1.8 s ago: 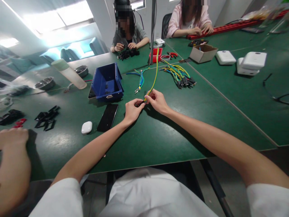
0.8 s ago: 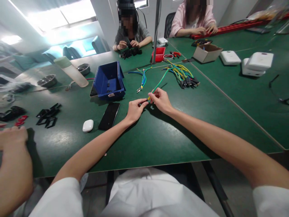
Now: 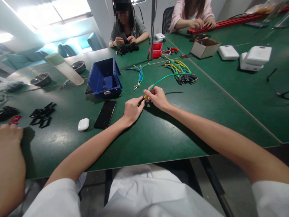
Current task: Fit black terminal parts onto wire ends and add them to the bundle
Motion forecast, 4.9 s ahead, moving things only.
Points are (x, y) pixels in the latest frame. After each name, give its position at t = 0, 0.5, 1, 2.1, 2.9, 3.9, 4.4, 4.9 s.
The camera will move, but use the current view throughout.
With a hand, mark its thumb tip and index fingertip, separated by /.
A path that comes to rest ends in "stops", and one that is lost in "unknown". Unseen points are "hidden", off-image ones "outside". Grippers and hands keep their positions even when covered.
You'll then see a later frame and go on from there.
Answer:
green-yellow wire with ring terminal: (166, 77) (170, 82) (167, 82) (167, 80) (165, 82) (163, 84) (161, 83) (166, 81)
right hand: (144, 91)/(148, 92) (144, 89)/(148, 94) (144, 90)/(147, 94) (142, 92)/(146, 96) (140, 95)/(144, 99) (143, 93)/(146, 93) (141, 94)/(145, 95) (141, 96)/(143, 98)

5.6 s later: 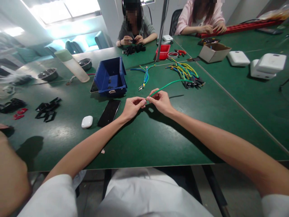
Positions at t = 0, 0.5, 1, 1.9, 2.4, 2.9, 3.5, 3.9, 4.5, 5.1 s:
green-yellow wire with ring terminal: (170, 84) (176, 89) (171, 89) (172, 90) (170, 91) (170, 88) (173, 89) stops
right hand: (145, 98)/(150, 97) (149, 94)/(155, 93) (148, 96)/(154, 94) (147, 96)/(153, 96) (145, 99)/(151, 99) (149, 94)/(154, 94) (146, 94)/(152, 95) stops

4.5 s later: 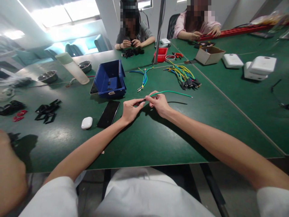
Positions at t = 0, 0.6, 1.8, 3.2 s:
green-yellow wire with ring terminal: (169, 92) (170, 93) (164, 88) (157, 78)
black terminal sleeve: (143, 100) (144, 99) (144, 101) (148, 103)
left hand: (145, 104)/(144, 100) (144, 103)/(144, 100) (145, 103)/(146, 104) (148, 108)/(149, 104)
right hand: (145, 97)/(149, 97) (146, 95)/(150, 97) (146, 96)/(149, 101) (149, 94)/(151, 89)

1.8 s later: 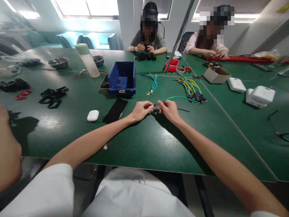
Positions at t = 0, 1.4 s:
green-yellow wire with ring terminal: (176, 97) (171, 87)
right hand: (158, 101)/(158, 106) (161, 100)/(162, 96)

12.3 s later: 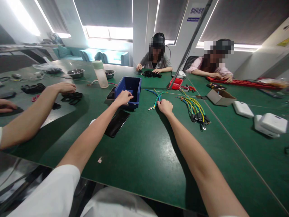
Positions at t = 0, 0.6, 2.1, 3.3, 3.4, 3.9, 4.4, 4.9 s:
short blue wire: (160, 98) (162, 98) (175, 116) (179, 115) (179, 115) (178, 117) stops
black terminal sleeve: hidden hidden hidden (147, 107) (150, 109) (153, 115) (153, 116) (155, 119)
left hand: (133, 97)/(132, 98) (132, 99)/(133, 98) (134, 96)/(134, 96) (148, 108)/(147, 107) (151, 110)/(151, 108) (154, 116)/(153, 114) (154, 117)/(154, 117) (156, 121)/(156, 120)
right hand: (158, 101)/(161, 104) (162, 101)/(161, 106) (167, 118)/(169, 118) (172, 116)/(171, 119) stops

